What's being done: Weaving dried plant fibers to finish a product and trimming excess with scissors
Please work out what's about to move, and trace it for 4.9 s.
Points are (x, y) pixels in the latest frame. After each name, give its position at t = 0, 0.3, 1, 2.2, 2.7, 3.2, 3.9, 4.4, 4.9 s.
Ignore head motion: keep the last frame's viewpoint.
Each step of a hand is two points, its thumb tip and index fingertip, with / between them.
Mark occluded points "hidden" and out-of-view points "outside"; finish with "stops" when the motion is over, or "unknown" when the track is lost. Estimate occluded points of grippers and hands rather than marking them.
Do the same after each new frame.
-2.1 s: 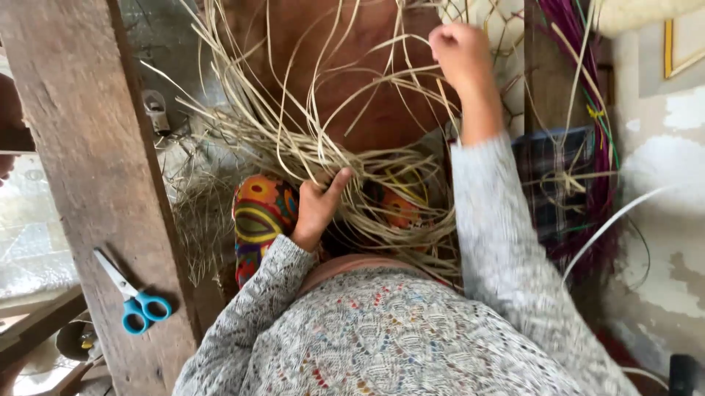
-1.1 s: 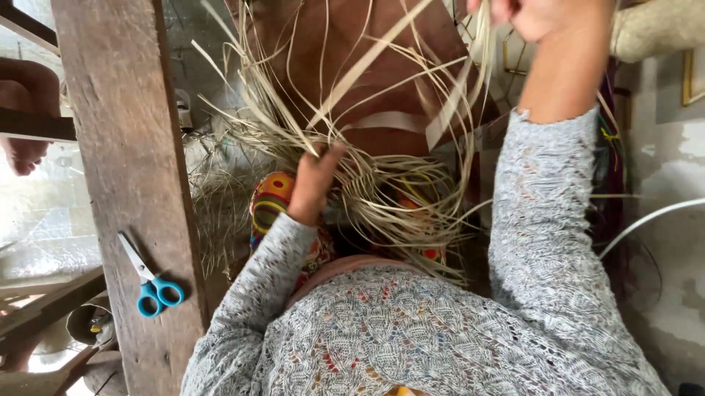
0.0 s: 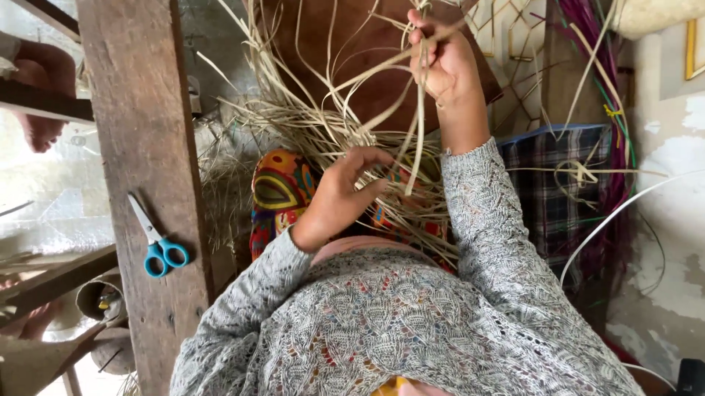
knotted bunch of spare dried fibers: (421, 15) (415, 9) (418, 57) stops
single long dried fiber strip: (419, 148) (408, 170) (367, 205) (413, 112) (416, 181) (395, 146) (412, 161) (383, 158) (368, 141)
left hand: (389, 189)/(395, 162) (397, 237)/(411, 233) (213, 271)/(210, 250) (300, 166)/(300, 186) (362, 189)/(381, 179) (344, 156)/(345, 153) (345, 152)/(361, 147) (345, 147)/(351, 136) (267, 108)/(280, 101)
right hand: (418, 23)/(412, 18) (402, 20)/(402, 22) (409, 91)/(414, 98) (455, 140)/(475, 102) (443, 202)/(441, 182) (434, 151)/(431, 142) (455, 151)/(457, 118) (418, 153)/(401, 165) (437, 172)/(432, 179)

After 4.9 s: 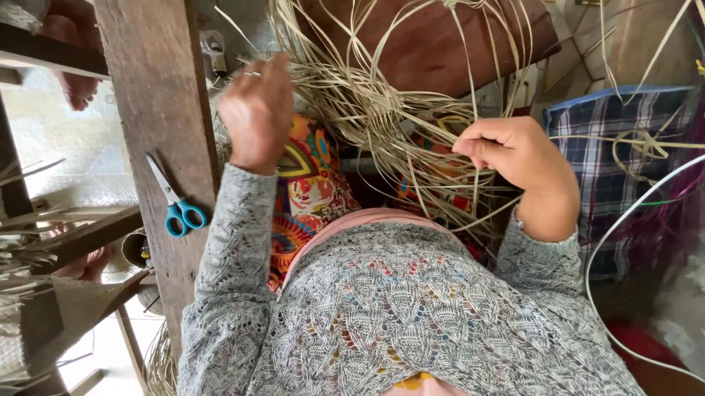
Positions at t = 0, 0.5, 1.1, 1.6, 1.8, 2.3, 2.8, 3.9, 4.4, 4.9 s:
single long dried fiber strip: (386, 108) (418, 123) (398, 119) (365, 119) (368, 123) (471, 114) (415, 119) (377, 115) stops
left hand: (275, 69)/(289, 60) (358, 137)/(382, 137) (369, 134)/(385, 129) (262, 79)/(272, 89) (230, 89)/(238, 84) (220, 116)/(225, 109) (400, 123)/(406, 115) (356, 114)/(358, 120) (370, 118)/(369, 117) (367, 119)/(367, 108)
right hand: (462, 146)/(455, 153) (462, 113)/(454, 133) (413, 133)/(408, 116) (442, 150)/(443, 155) (455, 147)/(454, 152) (533, 117)/(523, 114) (428, 119)/(427, 121) (398, 112)/(399, 110) (388, 112)/(394, 110) (393, 117)/(400, 120)

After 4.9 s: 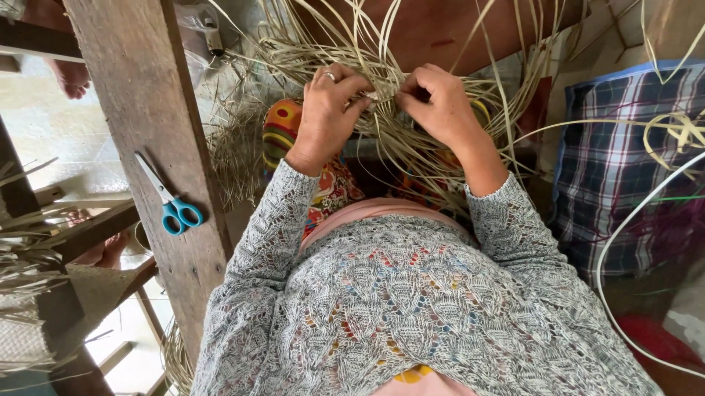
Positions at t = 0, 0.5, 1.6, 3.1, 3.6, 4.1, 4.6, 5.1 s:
partly woven straw piece with long loose fibers: (383, 97) (389, 94) (409, 93) (409, 100) (414, 98) (411, 104) (417, 106) (411, 99)
left hand: (369, 102)/(369, 89) (386, 106)/(374, 100) (392, 109)/(384, 121) (409, 110)/(395, 126) (411, 109)/(410, 109) (413, 118)/(409, 125) (416, 120)/(411, 126) (404, 106)/(404, 103)
right hand: (397, 98)/(404, 101) (396, 100)/(405, 104) (438, 82)/(429, 86) (417, 105)/(428, 110) (420, 103)/(435, 107) (406, 95)/(407, 95) (437, 79)/(440, 74) (418, 111)/(425, 115)

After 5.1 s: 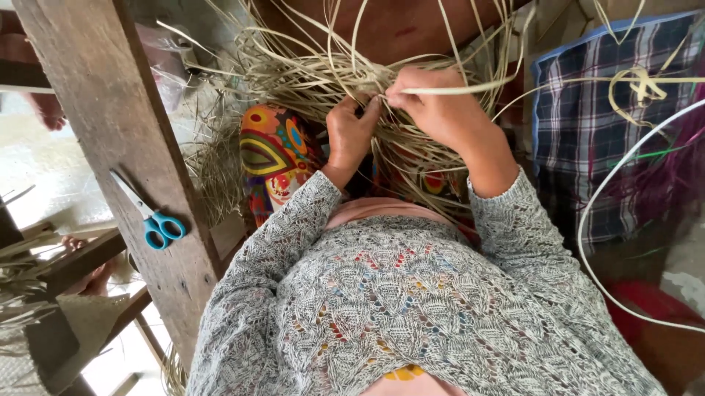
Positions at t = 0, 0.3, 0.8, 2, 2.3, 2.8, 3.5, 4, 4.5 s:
left hand: (376, 98)/(376, 95) (374, 95)/(375, 92) (382, 97)/(380, 93) (385, 106)/(383, 105) (390, 112)/(388, 111) (388, 112)/(387, 103) (388, 113)/(384, 118) (379, 105)/(378, 107) (382, 110)/(380, 106)
right hand: (386, 99)/(394, 101) (390, 118)/(396, 117) (399, 102)/(398, 104) (395, 116)/(398, 117) (410, 83)/(416, 89) (395, 97)/(392, 81) (376, 100)/(379, 96) (392, 128)/(399, 126) (408, 123)/(403, 140)

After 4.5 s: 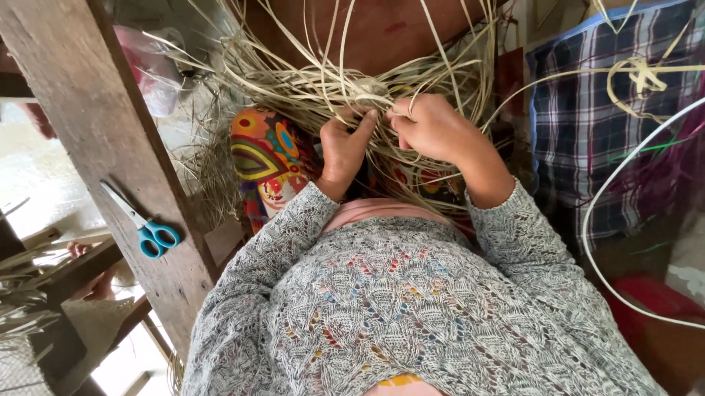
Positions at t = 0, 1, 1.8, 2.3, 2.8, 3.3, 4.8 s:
right hand: (397, 124)/(393, 142) (380, 107)/(382, 108) (381, 98)/(382, 98) (373, 105)/(377, 100) (373, 107)/(380, 106) (377, 109)/(390, 114) (392, 98)/(399, 94)

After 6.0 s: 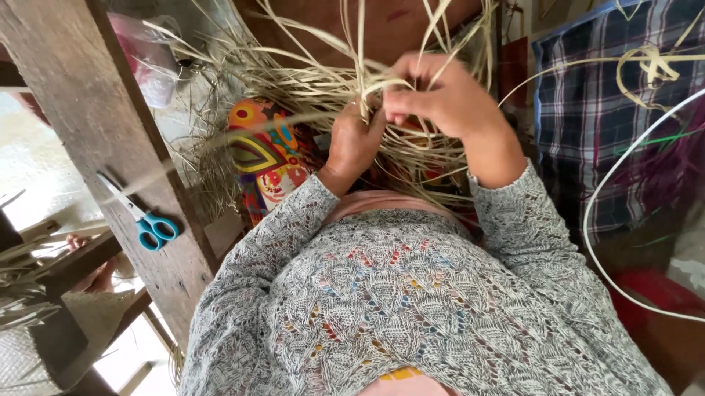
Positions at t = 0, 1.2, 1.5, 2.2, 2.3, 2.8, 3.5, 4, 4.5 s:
left hand: (384, 109)/(381, 108) (381, 102)/(375, 90) (379, 103)/(376, 99) (380, 111)/(380, 111) (384, 108)/(383, 105) (384, 107)/(380, 91) (379, 99)/(374, 87) (383, 104)/(383, 90) (374, 98)/(380, 104)
right hand: (384, 100)/(386, 104) (379, 98)/(385, 90) (380, 82)/(381, 77) (378, 100)/(381, 95) (376, 94)/(385, 90) (389, 117)/(390, 108) (401, 108)/(403, 105) (376, 85)/(390, 76) (391, 89)/(410, 93)

